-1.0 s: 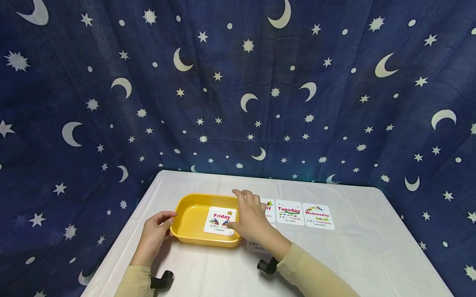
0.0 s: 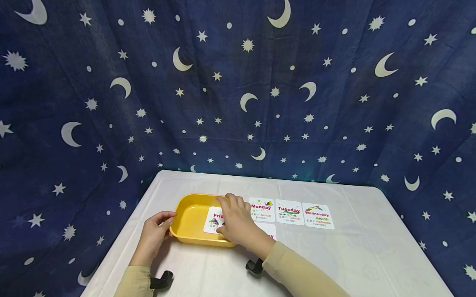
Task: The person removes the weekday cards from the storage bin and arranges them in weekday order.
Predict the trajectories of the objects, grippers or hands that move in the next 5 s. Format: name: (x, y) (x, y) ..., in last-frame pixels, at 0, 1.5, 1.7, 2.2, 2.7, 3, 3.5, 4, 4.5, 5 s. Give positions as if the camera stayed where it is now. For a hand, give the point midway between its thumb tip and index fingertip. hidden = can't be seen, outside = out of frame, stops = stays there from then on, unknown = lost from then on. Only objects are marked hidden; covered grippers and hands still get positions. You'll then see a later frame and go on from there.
right hand: (217, 215) (218, 221) (218, 221) (219, 223) (218, 224) (218, 223) (219, 220) (223, 217) (225, 217) (227, 215)

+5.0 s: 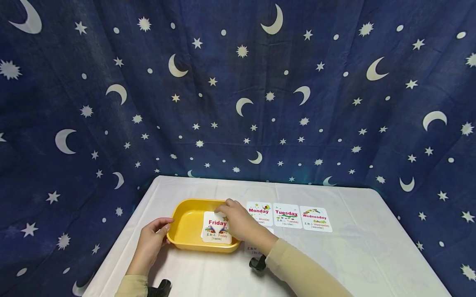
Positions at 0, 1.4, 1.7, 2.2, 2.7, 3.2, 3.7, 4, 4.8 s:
white Friday flashcard: (217, 227) (221, 221) (228, 219) (241, 219) (257, 222) (272, 230) (284, 237) (290, 240) (294, 244)
right hand: (224, 219) (232, 209) (239, 207) (252, 206) (268, 210) (282, 217) (293, 224) (297, 228) (301, 233)

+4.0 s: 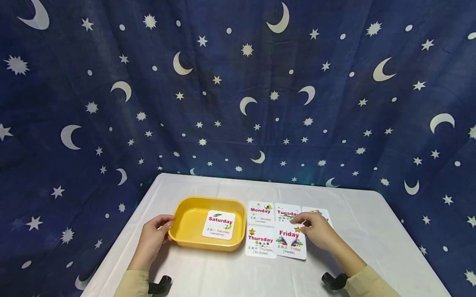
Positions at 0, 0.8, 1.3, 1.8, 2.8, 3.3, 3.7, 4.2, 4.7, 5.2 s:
right hand: (299, 228) (303, 234) (302, 234) (302, 234) (303, 233) (302, 231) (299, 228) (287, 223) (275, 219) (262, 219)

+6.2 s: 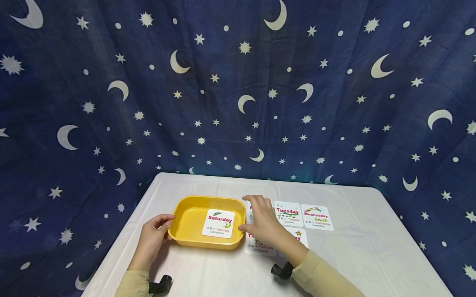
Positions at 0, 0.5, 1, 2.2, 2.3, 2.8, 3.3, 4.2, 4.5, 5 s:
right hand: (242, 214) (232, 214) (225, 216) (217, 221) (217, 221) (217, 222) (219, 225) stops

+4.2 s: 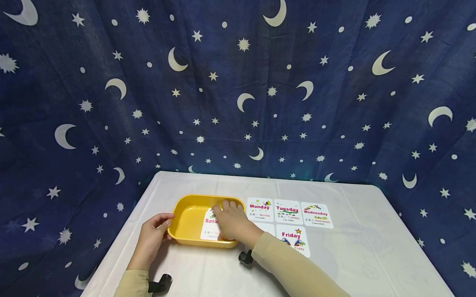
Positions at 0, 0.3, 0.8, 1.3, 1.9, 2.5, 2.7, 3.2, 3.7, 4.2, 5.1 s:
white Saturday flashcard: (216, 224) (217, 225) (216, 225) (217, 225) (216, 225) (216, 226) (215, 226) (214, 227) (216, 225) (220, 220) (241, 216)
right hand: (217, 226) (216, 226) (216, 227) (218, 223) (217, 218) (218, 220) (219, 220) (219, 217) (223, 213) (228, 208) (250, 205)

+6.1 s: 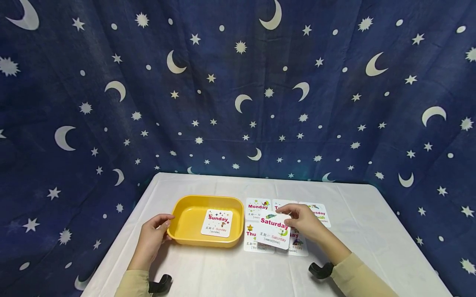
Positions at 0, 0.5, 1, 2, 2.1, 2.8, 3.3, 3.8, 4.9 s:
white Saturday flashcard: (274, 229) (291, 235) (305, 239) (323, 242) stops
right hand: (282, 218) (298, 224) (312, 230) (328, 232) (328, 232) (329, 233) (329, 233) (329, 233) (314, 222)

